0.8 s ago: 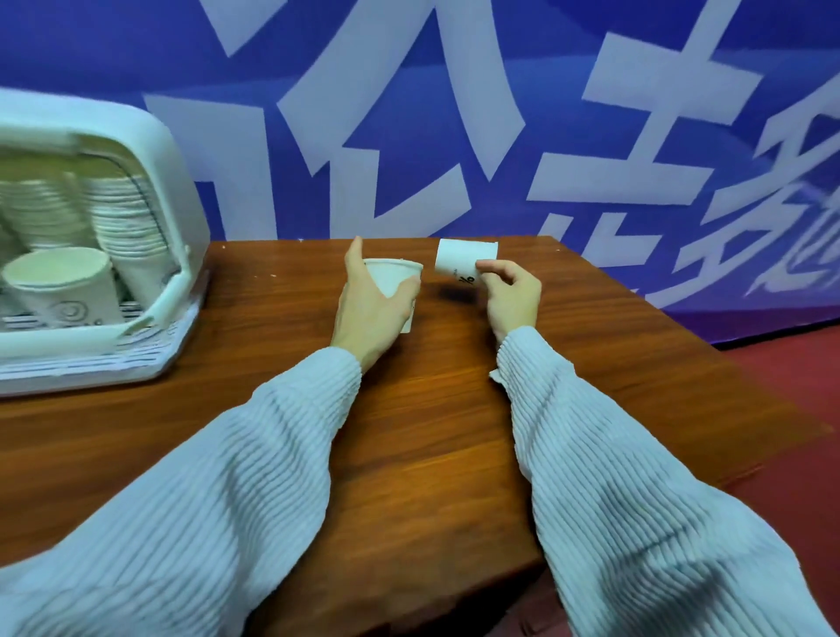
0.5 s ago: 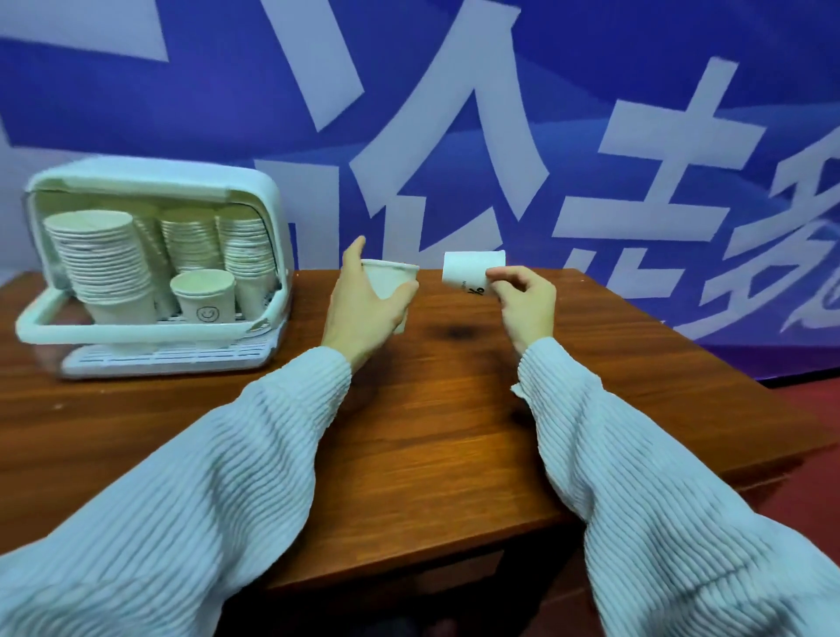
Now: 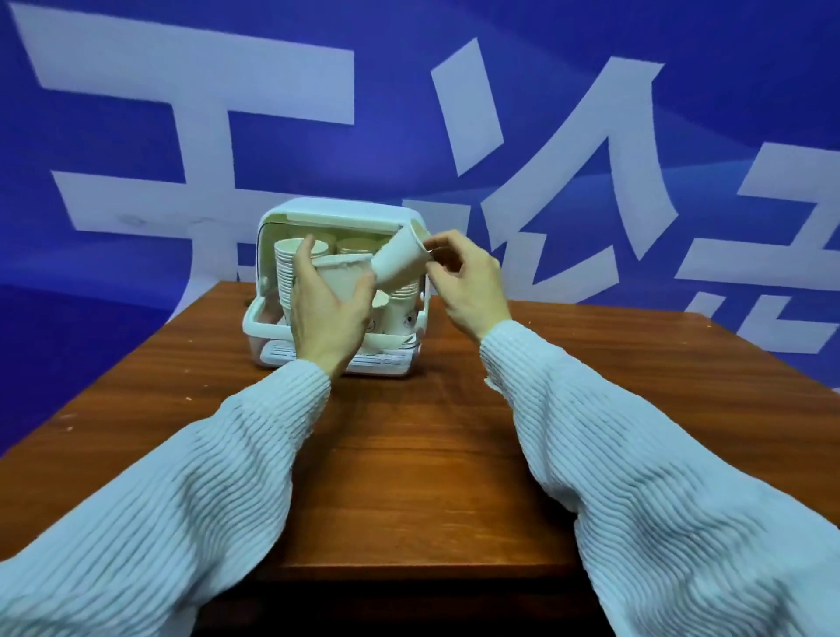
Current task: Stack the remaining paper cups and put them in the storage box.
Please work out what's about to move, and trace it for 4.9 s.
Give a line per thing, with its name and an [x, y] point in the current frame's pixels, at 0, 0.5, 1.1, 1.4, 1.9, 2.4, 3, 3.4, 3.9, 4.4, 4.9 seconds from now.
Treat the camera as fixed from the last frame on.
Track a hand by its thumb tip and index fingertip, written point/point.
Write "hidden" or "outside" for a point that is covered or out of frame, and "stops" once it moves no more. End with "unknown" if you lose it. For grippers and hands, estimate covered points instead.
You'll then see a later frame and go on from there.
white paper cup: [343, 285] [313, 297] [339, 261] [374, 259] [374, 305] [356, 299] [349, 296] stops
white paper cup: [399, 256] [356, 263] [369, 306] hidden hidden hidden hidden hidden hidden hidden hidden
clear storage box lid with white handle: [341, 221] [341, 221] [341, 221] [341, 221] [341, 221] [341, 221] [341, 221] [341, 221] [340, 228] [344, 276] [342, 272]
left hand: [371, 268]/[310, 234] [337, 296]/[282, 253] [365, 268]/[318, 229] [386, 282]/[354, 232] [379, 314]/[360, 297] [360, 305]/[350, 292] [323, 290]/[266, 233] [319, 306]/[289, 270] [332, 338]/[317, 319] [320, 329]/[292, 290] [354, 324]/[340, 294]
right hand: [431, 265]/[422, 249] [374, 263]/[356, 252] [380, 307]/[380, 286] [384, 334]/[383, 327] [385, 355]/[390, 333] [384, 356]/[387, 334] [381, 358]/[386, 333] [387, 250]/[389, 211] [375, 250]/[382, 235] [373, 337]/[377, 326] [379, 307]/[378, 296]

